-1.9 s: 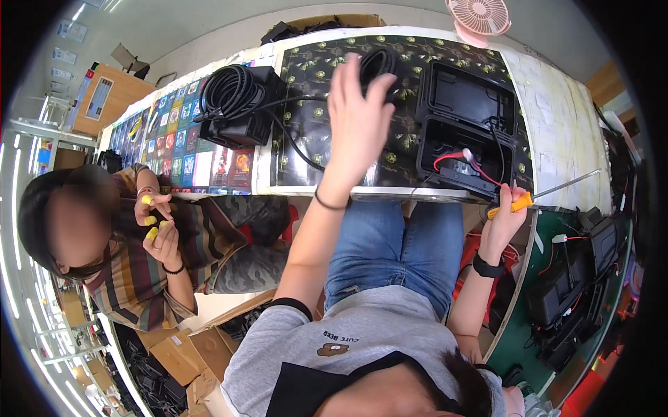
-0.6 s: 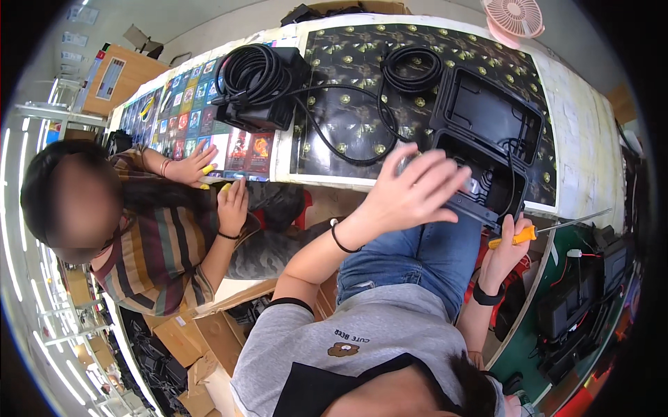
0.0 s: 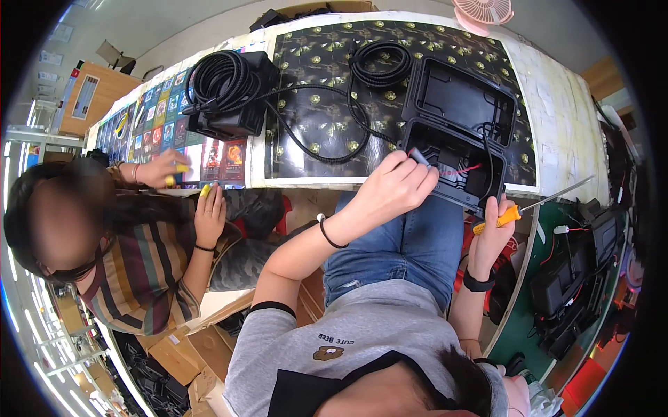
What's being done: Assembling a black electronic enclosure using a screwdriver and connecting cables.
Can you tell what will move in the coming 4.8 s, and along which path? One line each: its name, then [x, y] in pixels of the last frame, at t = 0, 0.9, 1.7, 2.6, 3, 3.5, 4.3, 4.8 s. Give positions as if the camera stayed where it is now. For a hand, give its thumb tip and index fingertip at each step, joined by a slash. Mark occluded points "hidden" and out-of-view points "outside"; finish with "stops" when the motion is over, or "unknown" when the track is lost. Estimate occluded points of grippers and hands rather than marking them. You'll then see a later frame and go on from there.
yellow-handled screwdriver: [518, 212] [531, 91] [545, 119] [512, 133] [511, 127] [512, 127] [511, 121] [505, 158]
black hinged electronic enclosure: [457, 132] [433, 126] [426, 118] [421, 123] [423, 122] [424, 122] [420, 120] [423, 113]
left hand: [422, 186]/[430, 171] [426, 216]/[455, 192] [425, 193]/[429, 165] [392, 165]/[382, 138] [387, 159]/[384, 147] [383, 126]/[373, 113] [386, 125]/[380, 104] [391, 113]/[354, 70]
right hand: [493, 197]/[499, 212] [493, 92]/[510, 98] [499, 112]/[516, 126] [473, 133]/[487, 145] [472, 126]/[487, 139] [472, 126]/[484, 137] [474, 118]/[488, 129] [474, 148]/[485, 163]

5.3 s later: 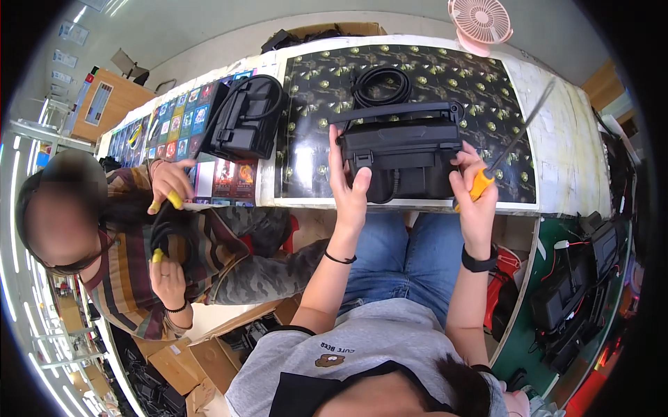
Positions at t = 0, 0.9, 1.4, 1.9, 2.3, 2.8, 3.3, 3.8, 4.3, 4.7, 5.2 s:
yellow-handled screwdriver: [488, 173] [445, 80] [468, 106] [455, 244] [448, 249] [438, 234] [432, 229] [421, 231] [411, 240] stops
black hinged electronic enclosure: [400, 152] [394, 138] [405, 140] [416, 141] [432, 161] [425, 159] [397, 135] stops
left hand: [373, 163]/[332, 125] [364, 147]/[330, 118] [357, 141]/[318, 116] [404, 149]/[395, 90] [407, 149]/[405, 89] [400, 134]/[380, 80] [372, 130]/[327, 102] [375, 137]/[321, 105] [375, 142]/[322, 109] [376, 149]/[318, 115] [375, 144]/[320, 114]
right hand: [453, 172]/[465, 181] [442, 90]/[443, 75] [459, 111]/[461, 103] [451, 255]/[460, 234] [448, 264]/[456, 242] [440, 249]/[446, 229] [433, 244]/[435, 227] [428, 250]/[422, 222] [410, 257]/[417, 234] [407, 259]/[414, 237] [405, 257]/[412, 233]

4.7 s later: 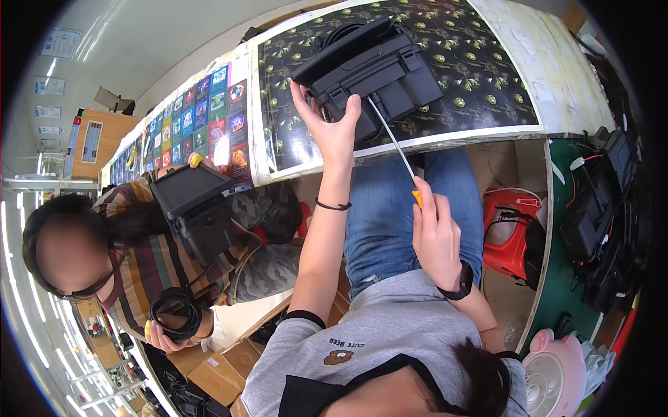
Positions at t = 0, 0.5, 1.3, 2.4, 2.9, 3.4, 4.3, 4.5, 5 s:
yellow-handled screwdriver: [415, 188] [413, 183] [403, 182] [444, 39] [483, 60] [496, 57] [611, 93] [612, 99] hidden
black hinged electronic enclosure: [368, 77] [367, 75] [363, 73] [370, 101] [406, 81] [228, 94] [215, 91] stops
left hand: [357, 98]/[293, 81] [354, 93]/[294, 81] [347, 94]/[290, 84] [340, 113]/[303, 89] [369, 78]/[322, 61] [219, 101]/[198, 115] [522, 160]/[550, 134] [523, 158]/[551, 135] [527, 154]/[553, 130]
right hand: [419, 206]/[419, 178] [415, 204]/[416, 174] [410, 202]/[398, 175] [430, 62]/[438, 35] [473, 68]/[479, 55] [488, 58]/[495, 46] [612, 100]/[613, 99] [613, 109]/[612, 106] unknown

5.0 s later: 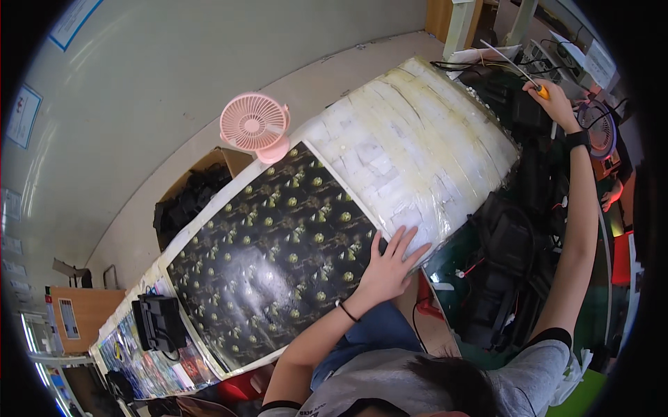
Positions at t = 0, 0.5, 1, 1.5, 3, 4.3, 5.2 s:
yellow-handled screwdriver: [536, 87] [537, 34] [286, 349] [340, 329] [329, 238] [316, 304] [317, 311]
black hinged electronic enclosure: [522, 106] [433, 127] [227, 368] [239, 351] [235, 330] [254, 347] [257, 348]
coiled black cable: hidden hidden [351, 339] [351, 339] [294, 241] [281, 276] [281, 276]
left hand: [409, 277]/[429, 244] [404, 260]/[402, 236] [272, 357]/[233, 344] [275, 353]/[231, 341] [214, 347]/[196, 332] [282, 365]/[265, 364] [299, 367]/[287, 356]
right hand: [532, 89]/[531, 87] [502, 49]/[485, 39] [263, 342]/[257, 336] [314, 327]/[305, 312] [303, 248]/[297, 228] [292, 308]/[280, 292] [294, 312]/[285, 307]

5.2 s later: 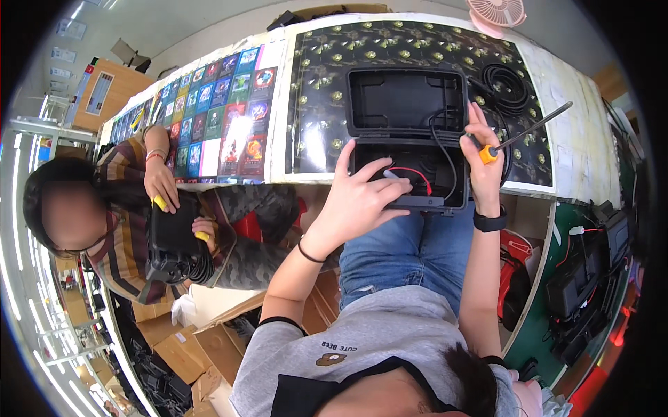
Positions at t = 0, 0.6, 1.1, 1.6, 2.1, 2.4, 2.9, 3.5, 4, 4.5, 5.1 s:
yellow-handled screwdriver: [494, 151] [503, 133] [506, 132] [523, 137] [506, 121] [502, 119] [502, 118] [494, 115] [490, 124] [481, 150] [500, 113]
black hinged electronic enclosure: [408, 139] [414, 119] [409, 119] [413, 129] [409, 120] [409, 120] [405, 118] [404, 116] stops
left hand: [404, 211]/[405, 187] [403, 193]/[414, 165] [425, 199]/[451, 180] [441, 197]/[446, 180] [399, 171]/[389, 143] [398, 160]/[373, 140] [395, 162]/[379, 126] [385, 150]/[343, 128] [381, 142]/[357, 112] [382, 140]/[359, 124] [381, 135]/[357, 115]
right hand: [462, 139]/[463, 125] [469, 118]/[484, 87] [475, 115]/[484, 87] [495, 113]/[480, 112] [480, 102]/[468, 107] [475, 99]/[465, 105] [476, 95]/[466, 104] [469, 95]/[457, 99] [465, 106]/[454, 108] [467, 128]/[463, 129] [471, 90]/[467, 87]

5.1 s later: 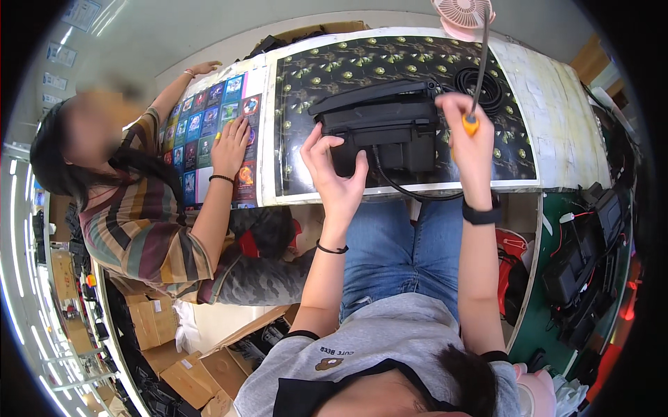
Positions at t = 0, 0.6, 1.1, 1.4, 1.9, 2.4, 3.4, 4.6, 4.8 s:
yellow-handled screwdriver: [471, 117] [397, 63] [382, 62] [395, 53] [398, 51] [397, 55] [472, 167] [423, 187] [422, 185]
black hinged electronic enclosure: [378, 129] [372, 109] [378, 114] [379, 114] [378, 114] [381, 116] [368, 113] [357, 110] [356, 109]
left hand: [362, 153]/[337, 137] [349, 70]/[347, 59] [373, 100]/[363, 67] [372, 97]/[365, 66] [367, 92]/[364, 64] [368, 93]/[364, 65] [372, 114]/[341, 62] [344, 136]/[284, 110] [345, 135]/[285, 107]
right hand: [440, 100]/[437, 97] [396, 66]/[392, 53] [380, 64]/[375, 54] [387, 53]/[390, 47] [388, 49]/[397, 44] [386, 60]/[394, 50] [472, 184]/[477, 162] [432, 205]/[433, 184] [430, 203]/[432, 180]

